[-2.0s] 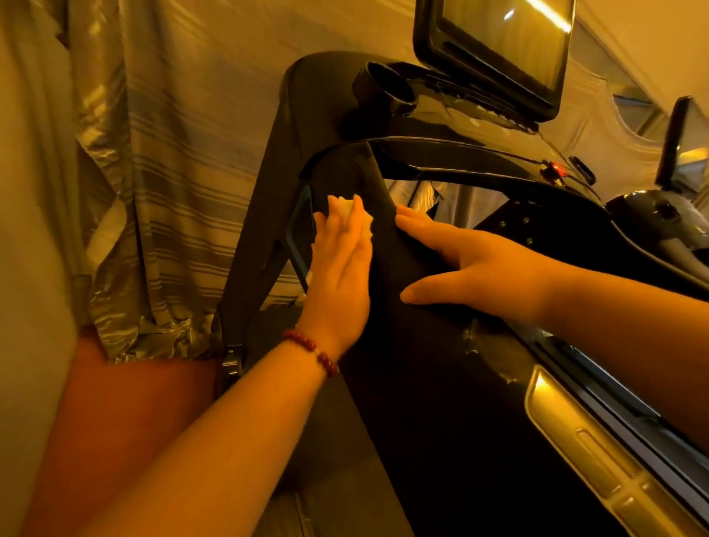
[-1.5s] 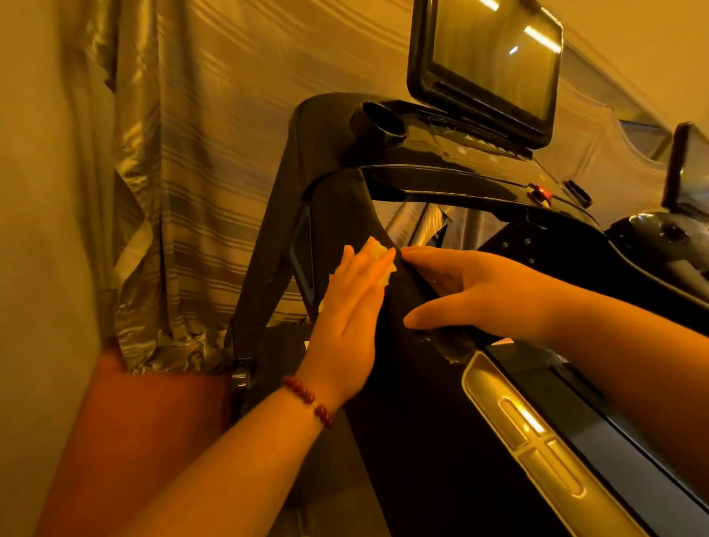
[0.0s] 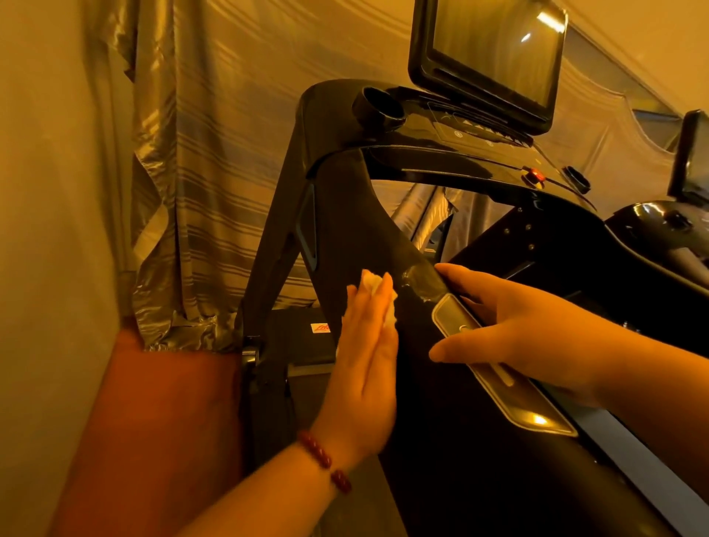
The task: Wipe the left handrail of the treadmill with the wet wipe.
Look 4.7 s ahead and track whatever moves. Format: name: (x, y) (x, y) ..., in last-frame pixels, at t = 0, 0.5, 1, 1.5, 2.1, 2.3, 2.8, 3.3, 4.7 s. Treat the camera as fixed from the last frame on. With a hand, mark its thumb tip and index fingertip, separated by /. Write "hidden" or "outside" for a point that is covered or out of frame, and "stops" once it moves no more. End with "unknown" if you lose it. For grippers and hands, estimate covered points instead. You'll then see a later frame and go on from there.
white wet wipe: (374, 292) (353, 268) (329, 281) (348, 273) (371, 340) (353, 304) (419, 358) (435, 373) (400, 299)
left hand: (393, 324)/(393, 275) (363, 278)/(355, 242) (340, 275)/(325, 255) (365, 276)/(346, 243) (390, 347)/(373, 307) (368, 301)/(346, 269) (443, 369)/(414, 312) (455, 387)/(431, 321) (416, 316)/(400, 264)
right hand: (416, 350)/(415, 256) (410, 345)/(416, 250) (417, 343)/(430, 264) (418, 350)/(417, 264) (444, 402)/(441, 276) (443, 395)/(443, 275) (452, 400)/(437, 290) (468, 415)/(455, 311) (475, 456)/(458, 290)

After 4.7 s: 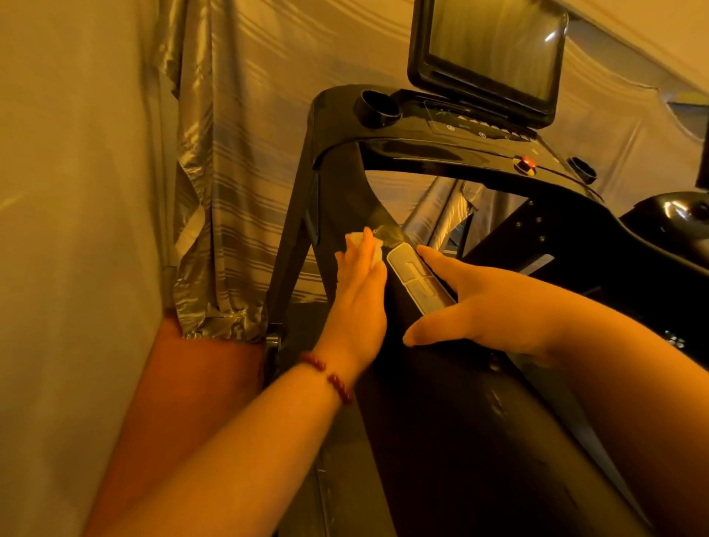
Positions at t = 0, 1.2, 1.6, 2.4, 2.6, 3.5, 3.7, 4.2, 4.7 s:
white wet wipe: (363, 246) (394, 219) (401, 226) (405, 255) (388, 232) (352, 271) (348, 314) (393, 348) (434, 320)
left hand: (374, 257)/(364, 219) (380, 225)/(409, 213) (388, 235)/(417, 223) (399, 277)/(428, 251) (387, 246)/(400, 216) (365, 272)/(351, 240) (381, 314)/(362, 283) (410, 370)/(393, 318) (434, 327)/(443, 290)
right hand: (393, 335)/(405, 235) (389, 321)/(404, 226) (391, 319)/(405, 226) (403, 346)/(410, 239) (408, 343)/(410, 239) (424, 361)/(410, 238) (429, 373)/(409, 246) (417, 381)/(412, 252) (504, 447)/(453, 275)

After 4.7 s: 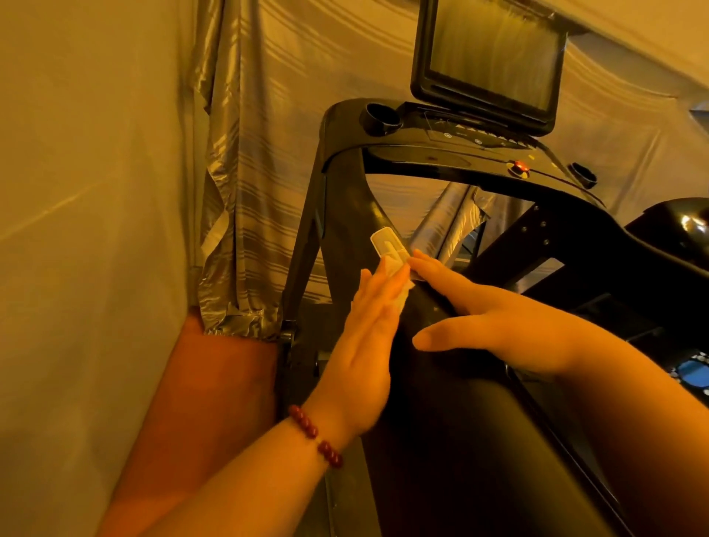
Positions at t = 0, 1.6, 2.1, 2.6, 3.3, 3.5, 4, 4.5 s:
white wet wipe: (397, 279) hidden (395, 346) (366, 336) (368, 350) (360, 328) (436, 346) (491, 372)

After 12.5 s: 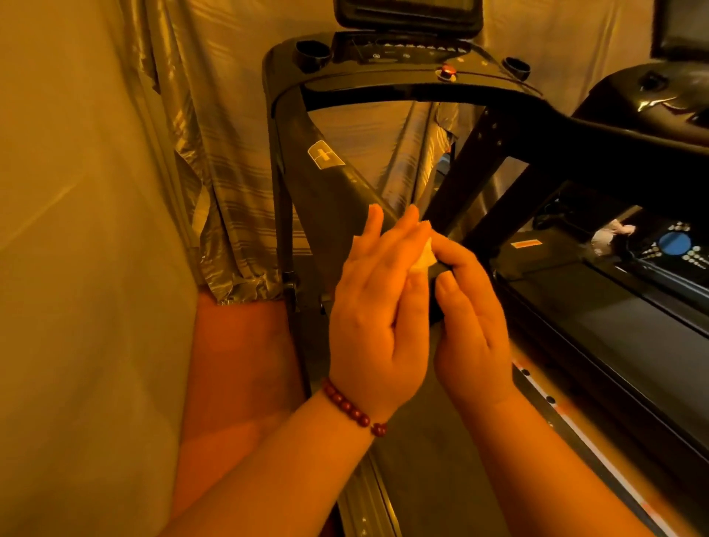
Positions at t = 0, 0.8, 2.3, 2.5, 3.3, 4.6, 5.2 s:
white wet wipe: hidden (420, 307) (412, 302) (406, 314) (384, 357) (406, 342) (409, 325)

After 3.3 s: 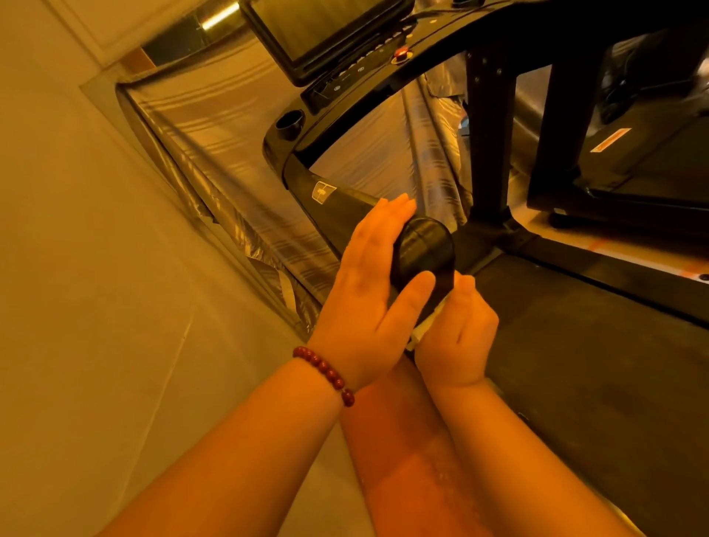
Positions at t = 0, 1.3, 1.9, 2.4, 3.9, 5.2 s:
white wet wipe: (427, 326) (442, 303) (428, 286) (431, 287) (434, 242) hidden
left hand: (425, 262)/(409, 196) (422, 253)/(415, 199) (410, 233)/(417, 199) (394, 227)/(412, 198) (395, 203)/(384, 178) (376, 206)/(352, 198)
right hand: (462, 265)/(422, 274) (450, 230)/(425, 260) (426, 225)/(403, 242) (406, 204)/(384, 229) (401, 211)/(394, 203) (408, 219)/(396, 219)

